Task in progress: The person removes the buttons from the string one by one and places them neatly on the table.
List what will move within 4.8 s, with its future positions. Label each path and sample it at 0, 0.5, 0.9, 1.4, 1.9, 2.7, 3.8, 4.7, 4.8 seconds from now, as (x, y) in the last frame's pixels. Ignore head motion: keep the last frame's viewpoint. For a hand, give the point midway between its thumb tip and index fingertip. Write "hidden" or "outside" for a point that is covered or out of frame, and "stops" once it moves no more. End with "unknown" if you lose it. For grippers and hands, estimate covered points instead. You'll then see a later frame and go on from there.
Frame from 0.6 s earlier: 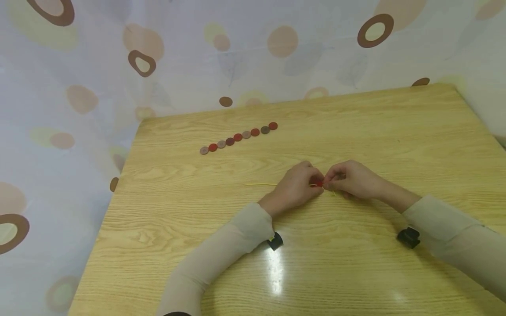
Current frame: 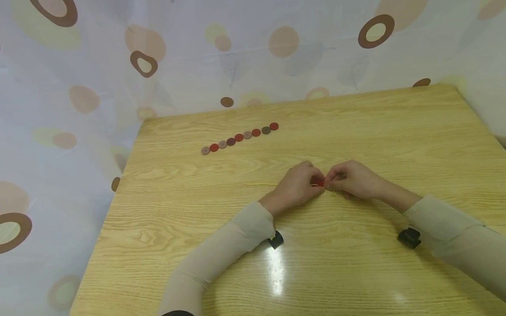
red button: (319, 183) (319, 182) (317, 181) (315, 180) (313, 181) (309, 180) (303, 180) (298, 179) (297, 179)
yellow string: (265, 183) (265, 184) (323, 186) (321, 185) (320, 184) (318, 184) (315, 184) stops
left hand: (327, 184) (326, 184) (325, 182) (322, 180) (320, 181) (315, 180) (311, 180) (305, 180) (304, 180)

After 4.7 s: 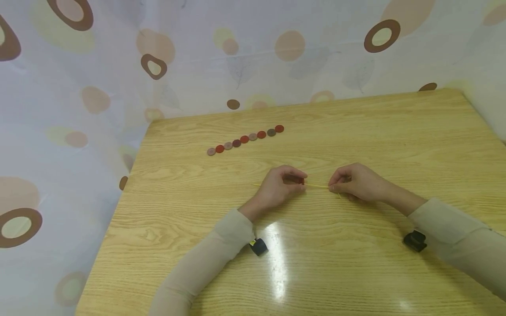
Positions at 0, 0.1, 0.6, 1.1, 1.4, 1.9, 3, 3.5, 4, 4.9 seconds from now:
red button: (303, 181) (302, 181) (297, 181) (294, 180) (293, 180) (289, 180) (279, 179) (275, 178) (272, 179) (264, 179)
yellow string: (316, 186) (316, 186) (313, 186) (312, 186) (311, 185) (309, 185) (304, 185) (302, 184) stops
left hand: (310, 181) (309, 181) (305, 181) (301, 180) (300, 181) (297, 181) (286, 180) (283, 179) (279, 179) (272, 178)

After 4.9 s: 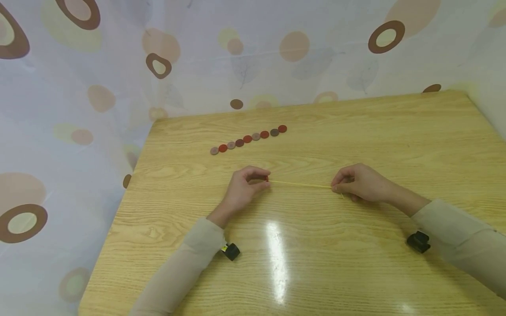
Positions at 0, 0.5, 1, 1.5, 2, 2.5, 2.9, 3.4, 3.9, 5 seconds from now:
red button: (267, 178) (263, 179) (260, 179) (257, 178) (254, 177) (250, 178) (249, 178) (260, 162) (294, 127) (291, 127)
left hand: (275, 178) (272, 178) (268, 178) (265, 178) (262, 177) (258, 177) (256, 177) (269, 162) (304, 128) (291, 123)

